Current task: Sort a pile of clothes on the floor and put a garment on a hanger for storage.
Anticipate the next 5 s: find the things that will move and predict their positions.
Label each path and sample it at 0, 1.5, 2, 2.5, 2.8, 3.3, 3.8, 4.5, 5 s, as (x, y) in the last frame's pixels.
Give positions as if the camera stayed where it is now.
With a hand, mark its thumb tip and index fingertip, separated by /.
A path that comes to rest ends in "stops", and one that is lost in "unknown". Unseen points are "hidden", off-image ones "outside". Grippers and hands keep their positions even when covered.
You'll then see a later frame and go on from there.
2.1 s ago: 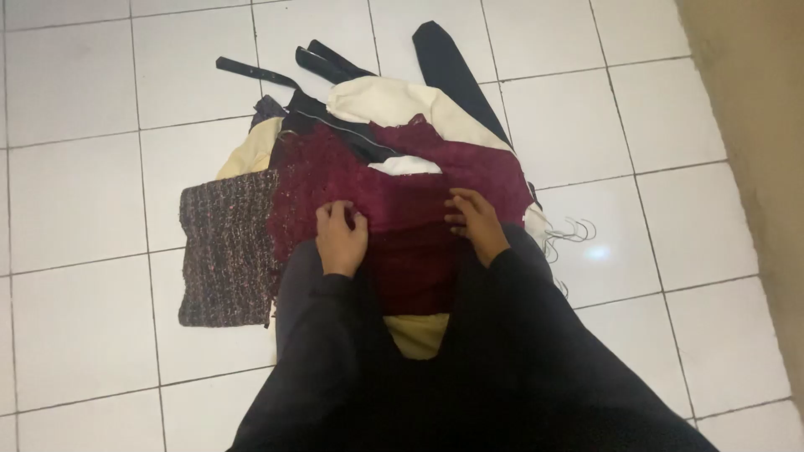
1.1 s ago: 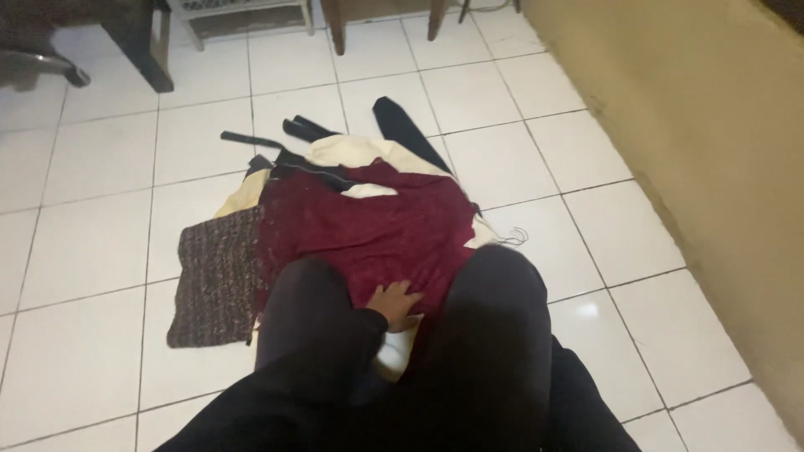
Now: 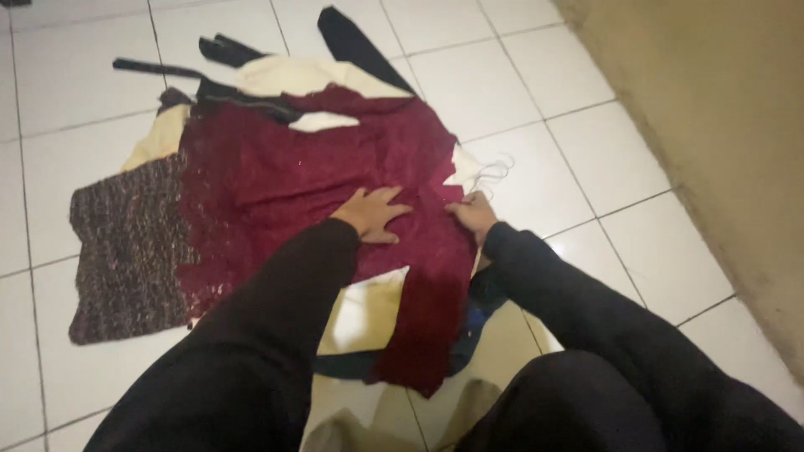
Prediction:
maroon lace blouse on wire hanger: (333, 195) (356, 193) (377, 96) hidden hidden hidden hidden hidden hidden
left hand: (398, 239)/(412, 202) (382, 126)/(386, 44) outside unknown
right hand: (453, 200)/(465, 197) (408, 128)/(395, 108) outside unknown

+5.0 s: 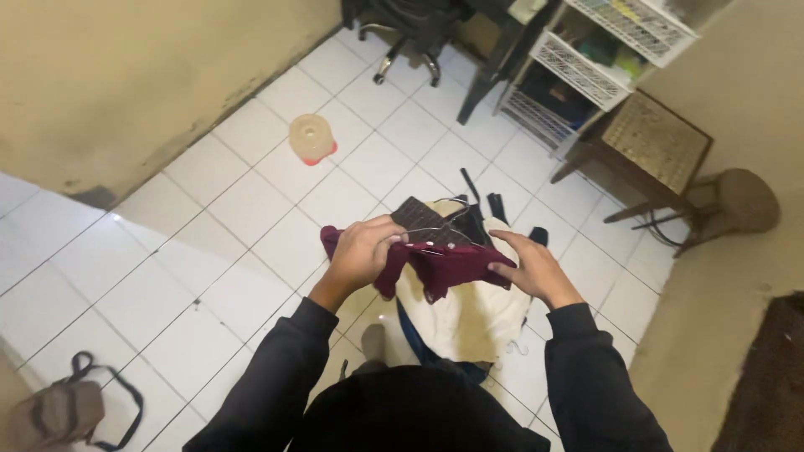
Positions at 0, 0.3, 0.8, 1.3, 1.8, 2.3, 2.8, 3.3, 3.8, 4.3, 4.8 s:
maroon lace blouse on wire hanger: (430, 266) (395, 250) (353, 228) (324, 190) (251, 200) (215, 210) (197, 208) (189, 202) (161, 209) (111, 223) (82, 237)
left hand: (393, 237)/(401, 237) (351, 230)/(360, 230) (289, 225)/(284, 203) (261, 217)/(264, 210) (185, 237)/(185, 228) (138, 252)/(141, 239) (121, 256)/(121, 243) (130, 262)/(123, 245) (87, 258)/(85, 250) (40, 277)/(40, 263) (11, 292)/(15, 281)
right hand: (491, 268)/(491, 228) (447, 240)/(441, 235) (399, 201)/(388, 194) (355, 153)/(344, 153) (280, 144)/(269, 146) (245, 155)/(237, 155) (218, 148)/(207, 152) (199, 145)/(190, 151) (167, 148)/(158, 156) (120, 160)/(117, 164) (90, 181)/(95, 184)

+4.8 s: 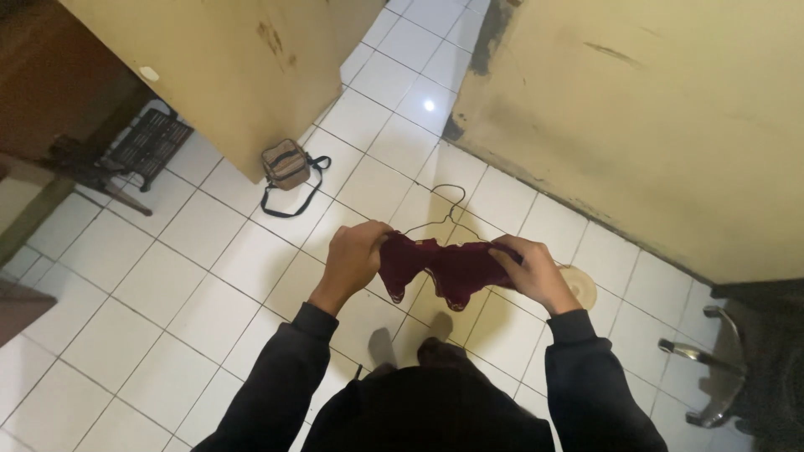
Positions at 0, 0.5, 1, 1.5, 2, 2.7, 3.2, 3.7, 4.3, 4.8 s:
maroon lace blouse on wire hanger: (440, 264) (430, 231) (466, 184) (461, 172) (448, 151) (413, 119) (416, 100) (435, 67) (411, 52) (391, 28)
left hand: (384, 237)/(392, 234) (372, 210)/(385, 200) (408, 170)/(414, 166) (406, 154)/(411, 150) (389, 123)/(400, 113) (354, 91)/(363, 87) (353, 66)/(367, 56) (374, 50)/(387, 40) (348, 29)/(361, 15) outside
right hand: (492, 252)/(488, 249) (483, 206)/(479, 200) (514, 172)/(508, 161) (508, 150)/(500, 150) (486, 132)/(481, 136) (457, 102)/(450, 102) (455, 76)/(448, 76) (469, 51)/(462, 55) (448, 30)/(442, 30) (430, 11)/(423, 12)

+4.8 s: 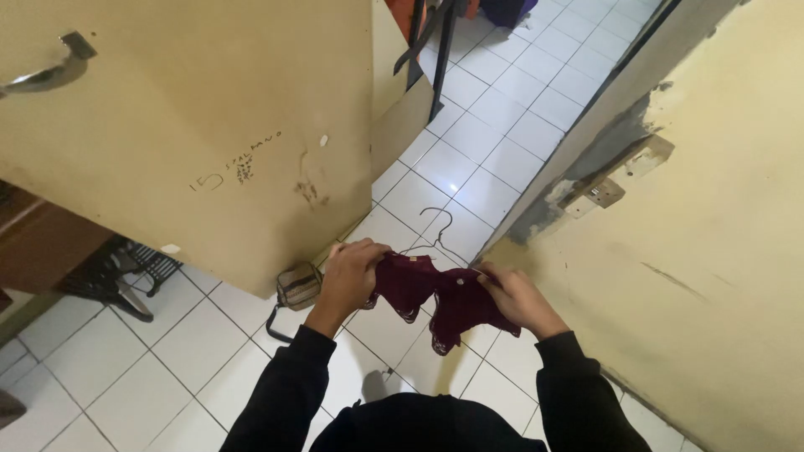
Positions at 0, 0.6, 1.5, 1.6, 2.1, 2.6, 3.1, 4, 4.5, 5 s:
maroon lace blouse on wire hanger: (435, 291) (424, 278) (446, 214) (450, 211) (447, 201) (451, 171) (442, 143) (477, 81) (493, 50) (498, 24)
left hand: (374, 256)/(389, 252) (373, 236)/(381, 228) (387, 188)/(389, 180) (384, 187)/(390, 180) (397, 186)/(406, 176) (439, 149)/(441, 149) (440, 123)/(442, 120) (473, 62)/(474, 62) (491, 29)/(492, 29) (505, 1)/(501, 4)
right hand: (481, 277)/(473, 269) (468, 263)/(460, 256) (481, 202)/(472, 200) (486, 199)/(478, 196) (486, 192)/(478, 193) (461, 155)/(458, 156) (458, 137)/(459, 143) (489, 63)/(485, 64) (507, 38)/(505, 36) (517, 10)/(516, 13)

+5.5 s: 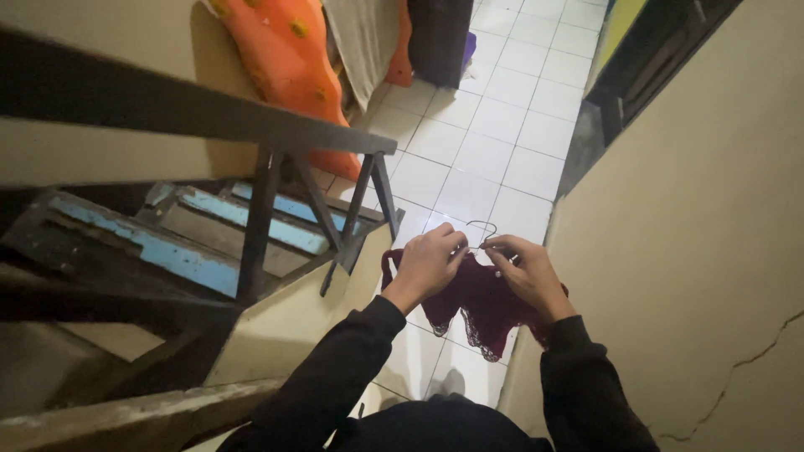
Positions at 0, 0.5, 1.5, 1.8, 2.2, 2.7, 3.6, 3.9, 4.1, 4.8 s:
maroon lace blouse on wire hanger: (471, 291) (500, 248) (510, 185) (519, 176) (541, 156) (556, 125) (547, 51) (547, 30) (560, 8) outside
left hand: (465, 249)/(461, 248) (489, 220)/(484, 217) (511, 155)/(509, 154) (519, 145)/(519, 144) (544, 122)/(543, 119) (556, 101)/(555, 100) (560, 30)/(563, 30) (560, 8)/(564, 7) outside outside
right hand: (489, 253)/(484, 246) (511, 219)/(505, 213) (532, 162)/(529, 162) (541, 153)/(537, 153) (559, 127)/(555, 127) (567, 110)/(563, 109) (575, 36)/(573, 39) (574, 17)/(570, 21) outside outside

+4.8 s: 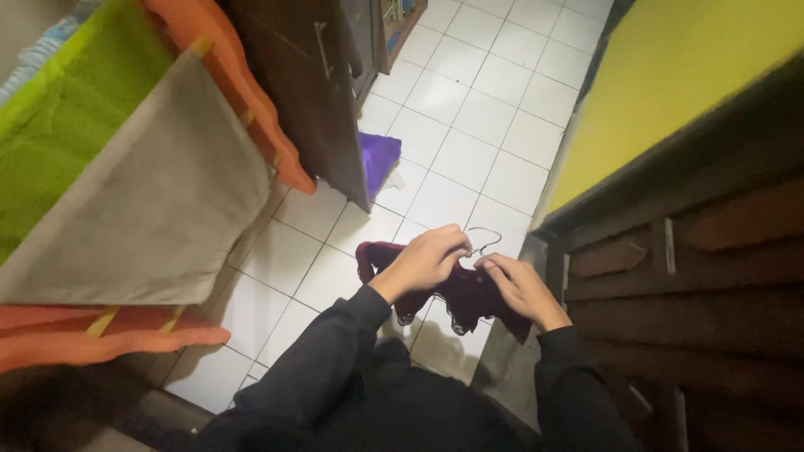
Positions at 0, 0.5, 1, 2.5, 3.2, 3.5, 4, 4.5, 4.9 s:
maroon lace blouse on wire hanger: (452, 291) (463, 150) (461, 33) outside outside outside (272, 1) (282, 7) (289, 18)
left hand: (461, 256)/(464, 254) (462, 94)/(468, 91) outside outside outside outside outside outside outside
right hand: (487, 266)/(479, 264) (488, 148)/(484, 140) (477, 22)/(465, 29) outside outside outside outside outside outside

